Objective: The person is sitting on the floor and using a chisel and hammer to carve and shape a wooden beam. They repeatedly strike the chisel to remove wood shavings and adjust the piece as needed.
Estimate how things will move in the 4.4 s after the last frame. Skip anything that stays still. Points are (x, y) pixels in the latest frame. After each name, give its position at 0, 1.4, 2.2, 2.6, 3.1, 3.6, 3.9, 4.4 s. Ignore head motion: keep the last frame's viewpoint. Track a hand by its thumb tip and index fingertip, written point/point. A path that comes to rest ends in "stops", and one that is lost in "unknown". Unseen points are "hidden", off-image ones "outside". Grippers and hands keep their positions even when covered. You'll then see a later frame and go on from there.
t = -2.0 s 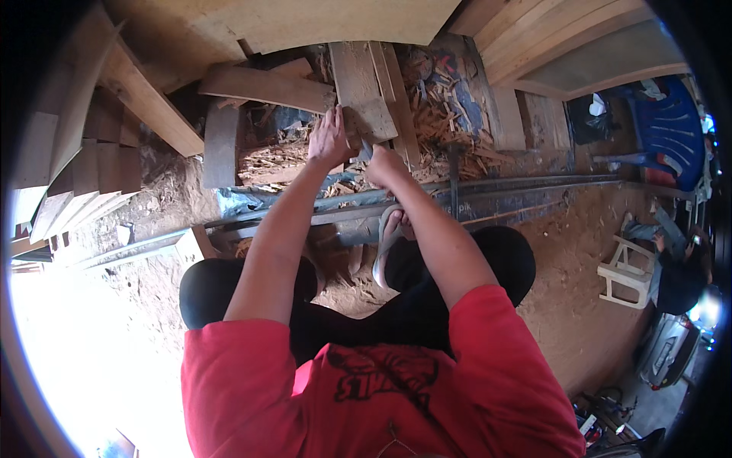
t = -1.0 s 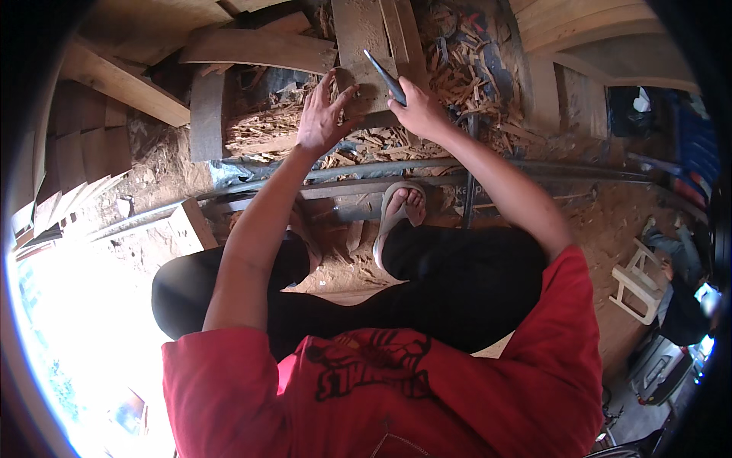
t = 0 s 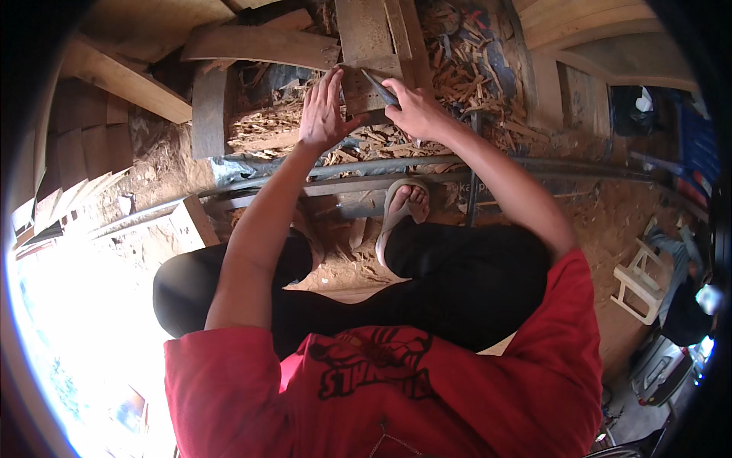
metal chisel with wooden handle: (384, 93) (393, 70) (387, 76) (386, 114) (380, 116) (387, 117) (381, 119) (393, 99)
left hand: (367, 115)/(343, 70) (365, 86)/(347, 64) (366, 91)/(341, 58) (362, 112)/(345, 53) (368, 109)/(342, 57) stops
right hand: (387, 109)/(388, 87) (393, 88)/(401, 69) (395, 94)/(391, 67) (395, 132)/(387, 102) (385, 131)/(380, 104) (392, 129)/(384, 101) (381, 132)/(378, 109) (396, 120)/(393, 95)

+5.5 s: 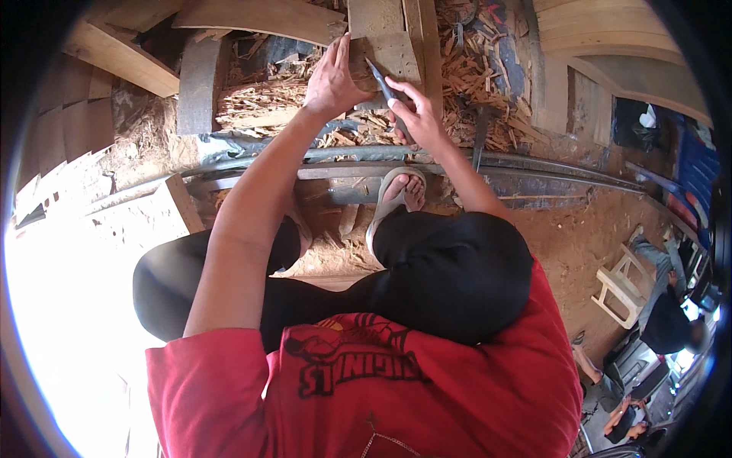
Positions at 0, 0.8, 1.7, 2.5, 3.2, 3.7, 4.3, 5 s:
metal chisel with wooden handle: (385, 90) (413, 75) (399, 62) (397, 84) (376, 40) (383, 40) (352, 34) (386, 57)
claw hammer with metal handle: (479, 137) (479, 137) (479, 137) (479, 137) (479, 137) (479, 137) (487, 125) (495, 105)
left hand: (375, 93)/(346, 34) (376, 65)/(347, 33) (358, 63)/(339, 37) (374, 87)/(345, 47) (385, 76)/(345, 35) (415, 42)/(389, 18) (385, 40)/(371, 42) (415, 68)/(400, 62)
right hand: (392, 105)/(386, 85) (408, 90)/(413, 69) (397, 82)/(403, 55) (416, 102)/(400, 75) (349, 12)/(355, 2) (495, 67)/(501, 57) (475, 138)/(486, 136) (486, 141)/(499, 130)

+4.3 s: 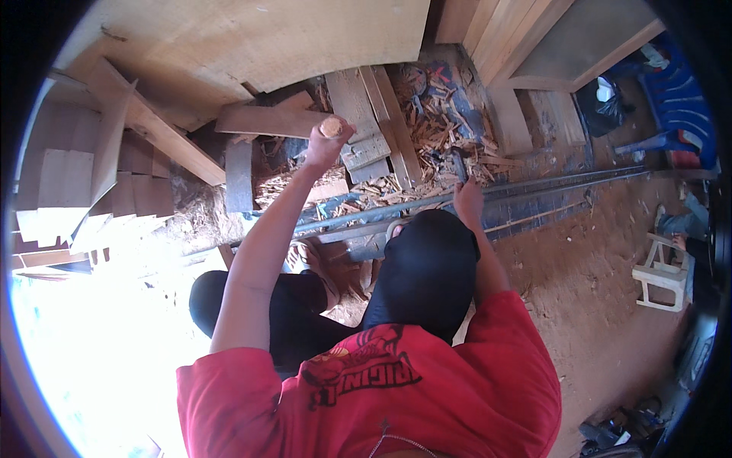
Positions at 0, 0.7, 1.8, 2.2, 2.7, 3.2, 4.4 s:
metal chisel with wooden handle: (333, 128) (357, 138) (383, 130) (383, 127) (386, 125) (388, 126) (376, 125)
claw hammer with metal handle: (461, 169) (415, 142) (420, 137) (478, 106) (420, 117) (410, 131) (447, 146)
left hand: (354, 127)/(347, 131) (376, 140)/(368, 139) (382, 130)/(382, 127) (384, 129)/(383, 124) (388, 126)/(385, 120) (388, 130)/(388, 122) (375, 135)/(369, 111)
right hand: (458, 185)/(468, 180) (431, 172)/(443, 162) (454, 165)/(465, 153) (466, 155)/(481, 145) (450, 154)/(464, 142) (455, 154)/(470, 148) (464, 173)/(474, 170)

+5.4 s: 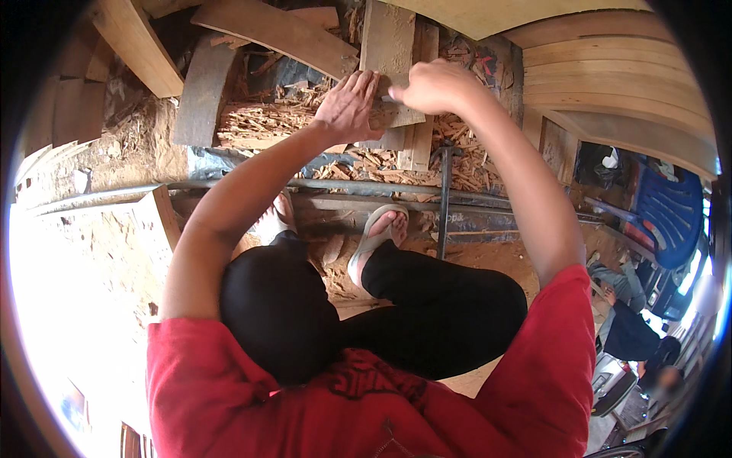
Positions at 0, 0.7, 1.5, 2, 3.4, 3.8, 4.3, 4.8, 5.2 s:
metal chisel with wooden handle: (395, 96) (408, 126) (429, 137) (405, 102) (405, 98) (413, 108) (406, 147) (399, 136) (402, 143)
left hand: (382, 131)/(376, 71) (376, 129)/(383, 68) (378, 109)/(385, 70) (373, 99)/(379, 89) (358, 90)/(368, 84) (285, 42)/(266, 19) (360, 110)/(363, 70) (368, 127)/(367, 69) (380, 151)/(413, 109)
right hand: (410, 92)/(426, 86) (408, 143)/(419, 135) (424, 154)/(436, 140) (398, 119)/(413, 104) (396, 113)/(413, 102) (405, 124)/(419, 106) (408, 167)/(411, 136) (404, 156)/(405, 127) (399, 156)/(411, 132)

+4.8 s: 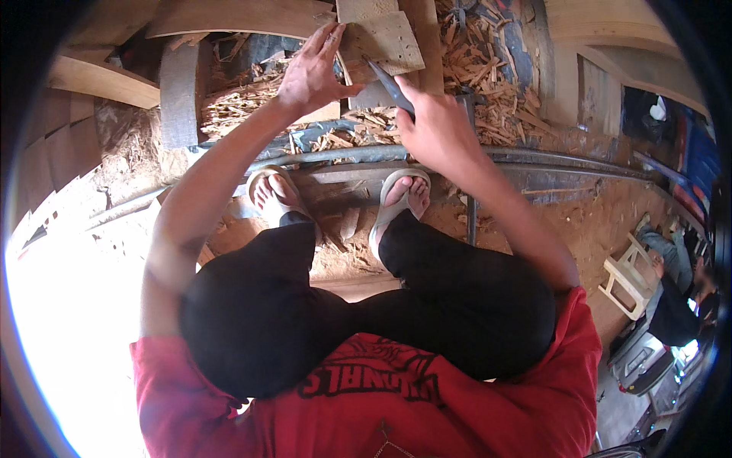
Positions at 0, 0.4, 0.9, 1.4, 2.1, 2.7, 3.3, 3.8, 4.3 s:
metal chisel with wooden handle: (392, 89) (397, 96) (398, 103) (411, 77) (429, 73) (427, 62) hidden hidden hidden
claw hammer with metal handle: (471, 200) (471, 200) (477, 136) (469, 133) (520, 160) (527, 171) (523, 197) (519, 194) (517, 182)
small square wooden block with holes: (382, 47) (370, 76) stops
left hand: (360, 84)/(342, 21) (376, 110)/(396, 53) (394, 118)/(417, 98) (423, 98)/(433, 77) (438, 99)/(442, 67) (436, 89)/(428, 70) (413, 66)/(411, 55) (417, 64)/(411, 59) (415, 65)/(410, 64)
right hand: (402, 112)/(398, 76) (396, 113)/(407, 82) (466, 155)/(485, 142) (458, 163)/(475, 151) (485, 191)/(485, 189) (483, 197)/(484, 189) (487, 174)/(485, 169) (485, 179)/(490, 173) (488, 171)/(492, 171)

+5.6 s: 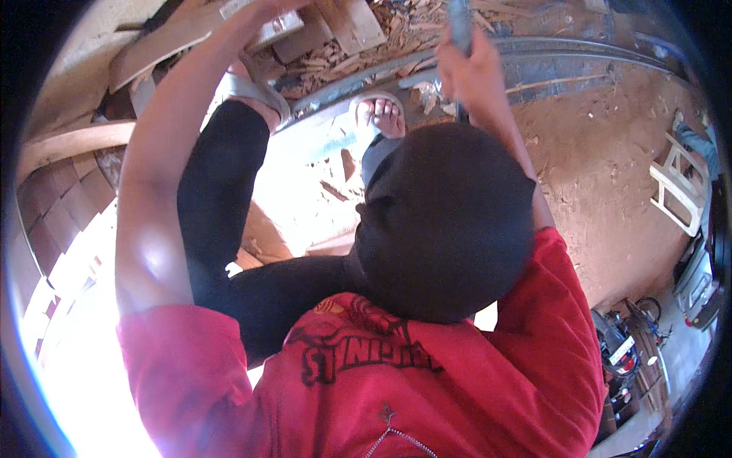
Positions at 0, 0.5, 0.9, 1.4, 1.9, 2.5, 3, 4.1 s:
metal chisel with wooden handle: hidden hidden hidden outside outside outside outside (320, 20)
claw hammer with metal handle: (460, 23) (440, 41) (439, 22) (470, 12) (431, 45) (405, 51) stops
small square wooden block with holes: (274, 25) (274, 25) (274, 25) (274, 25) (274, 25) (251, 16) (258, 13) (274, 12)
left hand: outside outside outside outside outside (253, 32)/outside (280, 43)/outside (287, 47)/outside
right hand: (437, 47)/(440, 40) (439, 42)/(448, 17) (430, 51)/(435, 47) (436, 42)/(441, 38) (443, 79)/(456, 64) outside outside (349, 24)/(343, 11)

